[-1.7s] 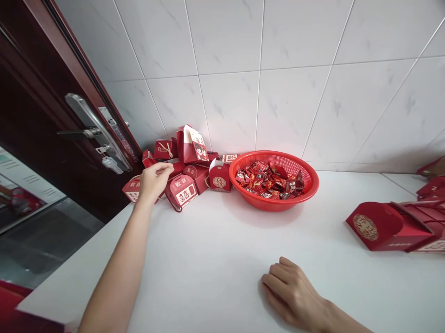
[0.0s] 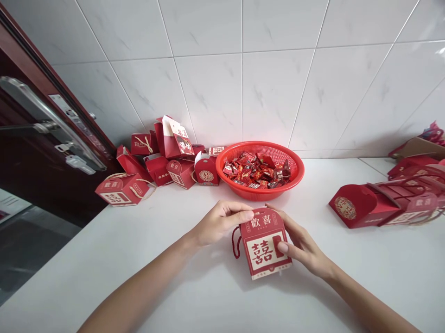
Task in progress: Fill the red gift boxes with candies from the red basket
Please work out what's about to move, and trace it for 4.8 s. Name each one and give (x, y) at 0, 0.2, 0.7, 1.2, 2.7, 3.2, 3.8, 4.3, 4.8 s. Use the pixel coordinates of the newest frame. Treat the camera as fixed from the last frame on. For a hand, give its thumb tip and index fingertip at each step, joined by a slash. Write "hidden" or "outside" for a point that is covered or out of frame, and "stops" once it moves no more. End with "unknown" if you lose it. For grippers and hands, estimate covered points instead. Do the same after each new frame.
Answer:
red double-happiness gift box with red cord handles: (264, 242) (262, 250) (263, 246) (263, 245) (263, 247) (264, 252) (263, 242) (257, 238) (255, 230)
left hand: (259, 213)/(263, 221) (259, 212)/(263, 222) (250, 209)/(275, 219) (249, 209)/(274, 212) (254, 211)/(274, 223) (254, 212)/(275, 223) (246, 209)/(262, 205) (244, 209)/(249, 211) (242, 219)/(253, 221)
right hand: (276, 243)/(264, 210) (277, 249)/(259, 222) (281, 242)/(263, 219) (281, 243)/(262, 219) (283, 258)/(258, 217) (289, 270)/(259, 214) (280, 258)/(275, 203) (274, 252)/(281, 199) (275, 244)/(279, 200)

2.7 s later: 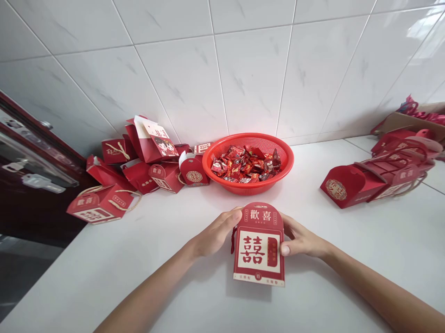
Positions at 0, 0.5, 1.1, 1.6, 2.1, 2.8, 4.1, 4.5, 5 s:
red double-happiness gift box with red cord handles: (259, 244) (260, 250) (258, 240) (252, 236) (249, 228) (239, 226) (227, 226) (231, 234) (235, 228)
left hand: (245, 209)/(267, 217) (245, 211)/(269, 217) (236, 209)/(253, 201) (235, 209)/(240, 209) (234, 219)/(245, 219) (239, 230)/(234, 192) (213, 245)/(212, 199) (218, 261)/(218, 215) (217, 245)/(219, 199)
right hand: (280, 254)/(251, 213) (287, 265)/(252, 210) (277, 253)/(267, 197) (271, 247)/(272, 191) (271, 239)/(271, 193) (265, 219)/(255, 200) (238, 253)/(227, 202) (242, 268)/(227, 208) (239, 259)/(228, 206)

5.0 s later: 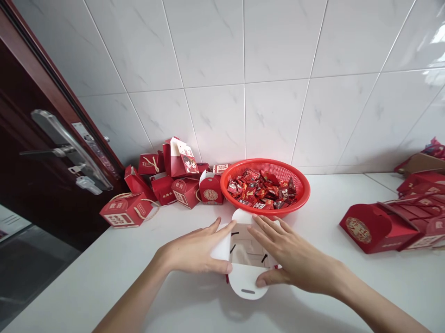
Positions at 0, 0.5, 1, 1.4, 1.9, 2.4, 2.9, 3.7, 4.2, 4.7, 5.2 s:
left hand: (230, 271)/(235, 221) (238, 272)/(236, 219) (237, 229)/(241, 209) (242, 183)/(245, 182) (261, 199)/(259, 181) (259, 198)/(265, 189) (255, 186)/(253, 186) (264, 192)/(265, 188) (273, 195)/(272, 186) (271, 191)/(277, 179) (267, 182)/(280, 176)
right hand: (253, 291)/(244, 230) (271, 250)/(260, 229) (282, 203)/(276, 201) (274, 203)/(270, 207) (273, 202)/(275, 212) (275, 203)/(286, 213) (274, 203)/(285, 214) (275, 202)/(286, 212) (276, 203)/(286, 212) (275, 203)/(286, 212) (285, 191)/(280, 189)

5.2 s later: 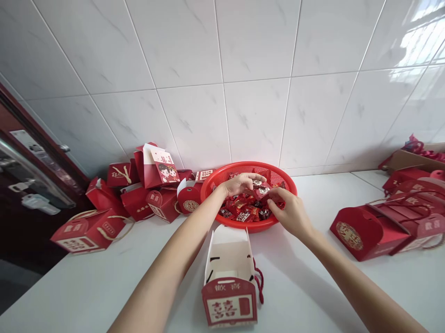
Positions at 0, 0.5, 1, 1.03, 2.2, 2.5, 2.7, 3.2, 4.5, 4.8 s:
handful of red and white wrapped candies: (261, 189) (268, 188) (276, 187) (277, 187) (277, 189) (277, 190) (278, 189) (282, 187) stops
left hand: (252, 190)/(265, 182) (259, 195)/(270, 178) (259, 184)/(262, 183) (260, 186)/(262, 186) (250, 185)/(244, 189) (244, 188)/(241, 189) (244, 187)/(245, 189) (261, 187)/(258, 194) (256, 195)/(259, 195) (252, 188)/(257, 182)
right hand: (270, 199)/(265, 197) (265, 194)/(268, 183) (275, 190)/(275, 189) (276, 190)/(274, 188) (277, 191)/(273, 189) (276, 191)/(272, 189) (277, 191)/(274, 188) (280, 189)/(278, 187) stops

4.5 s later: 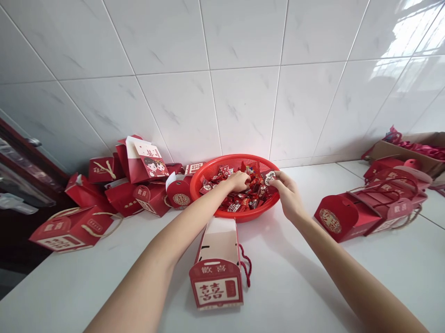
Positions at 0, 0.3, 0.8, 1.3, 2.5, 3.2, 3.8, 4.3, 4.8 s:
handful of red and white wrapped candies: (270, 178) (270, 178) (268, 176) (246, 170) (247, 174) (250, 170) (244, 171) (251, 169) (252, 169)
left hand: (246, 187)/(250, 187) (242, 180)/(248, 175) (241, 172)/(245, 167) (232, 182)/(231, 174) (231, 171)/(228, 174) (233, 173)/(231, 168) (238, 179)/(235, 167) (218, 173)/(219, 172) (211, 187)/(219, 186)
right hand: (268, 180)/(266, 177) (268, 181)/(265, 177) (264, 178)/(263, 172) (238, 175)/(245, 168) (241, 180)/(244, 175) (246, 175)/(248, 168) (237, 176)/(244, 167) (241, 173)/(248, 166) (242, 173)/(252, 166)

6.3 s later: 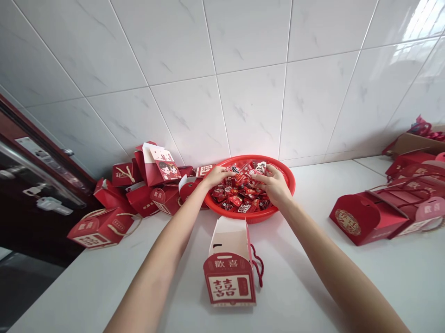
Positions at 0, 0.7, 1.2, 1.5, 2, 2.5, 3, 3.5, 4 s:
handful of red and white wrapped candies: (259, 168) (261, 170) (257, 171) (255, 173) (252, 174) (252, 175) (257, 168) stops
left hand: (239, 173)/(228, 178) (244, 176)/(234, 183) (244, 176)/(239, 179) (243, 174)/(241, 174) (242, 175)/(241, 174) (243, 177)/(243, 172) (225, 177)/(224, 174) (233, 193)/(231, 189) (237, 193)/(232, 191)
right hand: (249, 174)/(258, 170) (249, 169)/(257, 168) (245, 176)/(253, 169) (243, 180)/(249, 170) (242, 183)/(247, 172) (242, 183)/(247, 173) (253, 172)/(261, 167) stops

